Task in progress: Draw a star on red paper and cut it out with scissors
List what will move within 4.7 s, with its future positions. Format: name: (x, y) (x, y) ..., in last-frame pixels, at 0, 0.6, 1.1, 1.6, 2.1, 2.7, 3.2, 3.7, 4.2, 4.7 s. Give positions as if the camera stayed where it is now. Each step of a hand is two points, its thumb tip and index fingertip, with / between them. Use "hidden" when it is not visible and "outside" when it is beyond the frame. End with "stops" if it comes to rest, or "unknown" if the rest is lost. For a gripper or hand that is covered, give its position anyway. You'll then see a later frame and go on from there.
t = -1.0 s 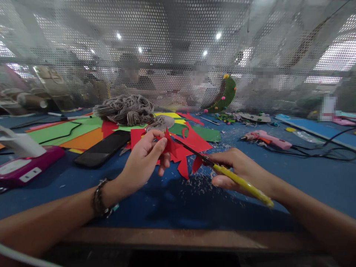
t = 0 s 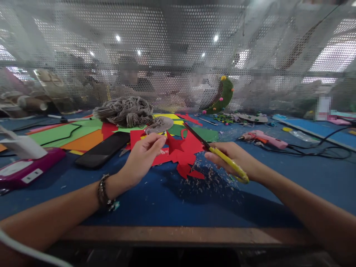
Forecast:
yellow and red handled scissors: (210, 149) (204, 167) (208, 171) stops
small red paper star: (172, 143) (176, 140) (187, 165) (187, 164) (181, 155) (174, 150) (163, 135) (159, 131) (160, 134) (156, 130)
red paper sheet with curved cutout: (181, 151) (181, 151) (181, 151) (181, 151) (181, 151) (181, 151) (181, 151) (176, 152) (173, 153) (191, 135)
left hand: (166, 139)/(165, 148) (168, 141)/(168, 140) (182, 164)/(178, 167) (180, 163)/(174, 169) (178, 162)/(174, 159) (171, 152)/(168, 151) (160, 140)/(159, 133) (157, 138)/(158, 129) (160, 138)/(161, 134) (157, 134)/(157, 129)
right hand: (200, 155)/(218, 161) (204, 168)/(217, 172) (201, 154)/(198, 149) (191, 161)/(191, 164) (186, 154)/(193, 164) (195, 148)/(190, 151) (199, 158)/(198, 155) unknown

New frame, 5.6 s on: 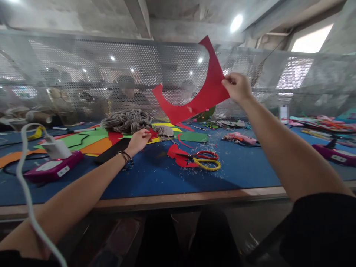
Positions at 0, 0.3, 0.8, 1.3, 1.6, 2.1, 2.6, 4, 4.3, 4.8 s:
yellow and red handled scissors: (199, 159) (199, 159) (199, 159) (199, 159) (199, 159) (199, 159) (199, 159) (196, 126) (186, 128) (187, 129)
small red paper star: (152, 134) (156, 147) stops
red paper sheet with curved cutout: (199, 105) (197, 111) (199, 126) (185, 136) (183, 136) (180, 135) (175, 126) (145, 113) (134, 109) (150, 115)
left hand: (153, 137)/(152, 134) (156, 142)/(155, 138) (166, 135)/(161, 132) (162, 138)/(162, 139) (164, 139)/(164, 141) (165, 137)/(161, 150) (158, 132)/(155, 143) (145, 120)/(147, 132) (139, 117)/(142, 130) (147, 123)/(146, 134)
right hand: (222, 84)/(220, 86) (225, 99)/(223, 100) (221, 121)/(221, 122) (212, 124)/(212, 123) (186, 140)/(187, 133) (184, 137)/(183, 134) (199, 127)/(194, 128) (197, 130)/(194, 128) (184, 130)/(184, 129) (169, 136)/(168, 134)

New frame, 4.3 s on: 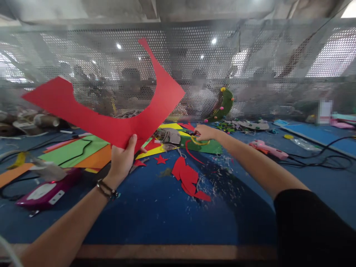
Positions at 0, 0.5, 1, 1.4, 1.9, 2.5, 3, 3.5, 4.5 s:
red paper sheet with curved cutout: (127, 130) (149, 135) (154, 136) (191, 158) (196, 132) (207, 180) (208, 193) (202, 195) (197, 192)
black pen: hidden hidden (217, 149) (225, 187) (224, 179) (273, 170) (266, 157) (277, 265) (222, 189)
left hand: (135, 135)/(141, 151) (145, 143)/(146, 154) (151, 144)/(154, 161) (163, 153)/(175, 145) (170, 154)/(180, 130) (166, 169)/(187, 160) (178, 204)/(184, 193) (212, 249)/(216, 249) (163, 208)/(172, 183)
right hand: (193, 138)/(192, 136) (175, 146)/(174, 143) (220, 136)/(218, 140) (236, 176)/(236, 180) (202, 177)/(203, 170) (247, 171)/(266, 181) (243, 148)/(245, 162) (218, 252)/(217, 266) (210, 206)/(208, 188)

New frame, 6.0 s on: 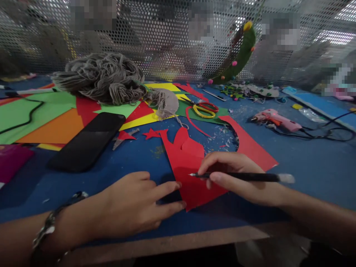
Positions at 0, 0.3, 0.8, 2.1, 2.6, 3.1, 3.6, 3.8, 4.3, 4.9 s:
red paper sheet with curved cutout: (210, 182) (211, 177) stops
black pen: (242, 177) (228, 167) (223, 165) (229, 153) (230, 159) (230, 152) (227, 152) (227, 154) (237, 158) (245, 158)
left hand: (161, 211)/(185, 206) (163, 195)/(182, 188) (165, 195)/(183, 189) (164, 191)/(183, 189) stops
right hand: (208, 177)/(202, 178) (194, 169)/(202, 169) (194, 164)/(205, 168) (201, 150)/(210, 156) (200, 155)/(212, 160) (203, 153)/(214, 158) (198, 150)/(210, 155) (199, 152)/(211, 157) (207, 157)/(219, 161) (215, 161)/(227, 165)

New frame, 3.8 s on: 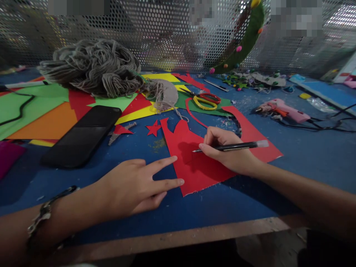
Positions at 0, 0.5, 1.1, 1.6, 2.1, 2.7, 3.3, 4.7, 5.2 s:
black pen: (230, 147) (241, 152) (250, 151) (246, 148) (245, 151) (248, 150) (259, 141) (251, 165) (253, 160)
right hand: (200, 145)/(212, 150) (208, 150)/(221, 155) (217, 155)/(230, 159) (213, 146)/(225, 152) (210, 148)/(224, 154) (216, 147)/(227, 152) (225, 133)/(236, 142) (217, 157)/(229, 167) (220, 149)/(230, 158)

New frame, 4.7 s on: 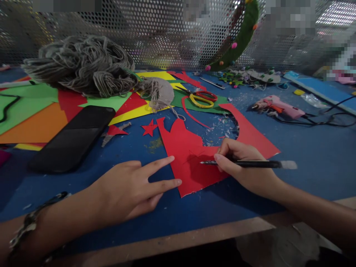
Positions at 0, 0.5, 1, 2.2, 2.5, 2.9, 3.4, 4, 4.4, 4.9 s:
red paper sheet with curved cutout: (211, 168) (211, 168) (211, 168) (211, 168) (211, 168) (211, 168) (220, 163) (214, 164) (209, 170) (211, 156)
black pen: (249, 163) (250, 158) (242, 144) (236, 153) (247, 154) (251, 153) (288, 151) (279, 153) (327, 148) (238, 130)
left hand: (156, 186)/(181, 183) (157, 185)/(181, 183) (158, 185)/(180, 183) (158, 187)/(180, 183) (158, 187)/(180, 183) (158, 187)/(180, 183) (157, 187)/(178, 178) (160, 193)/(177, 186) (164, 202)/(165, 160) (152, 161)/(158, 151)
right hand: (214, 155)/(227, 165) (218, 148)/(227, 156) (210, 142)/(221, 147) (206, 154)/(218, 159) (215, 153)/(228, 160) (221, 153)/(234, 159) (257, 150)/(254, 140) (259, 151)/(260, 143) (284, 126)/(239, 133) (212, 121)/(204, 123)

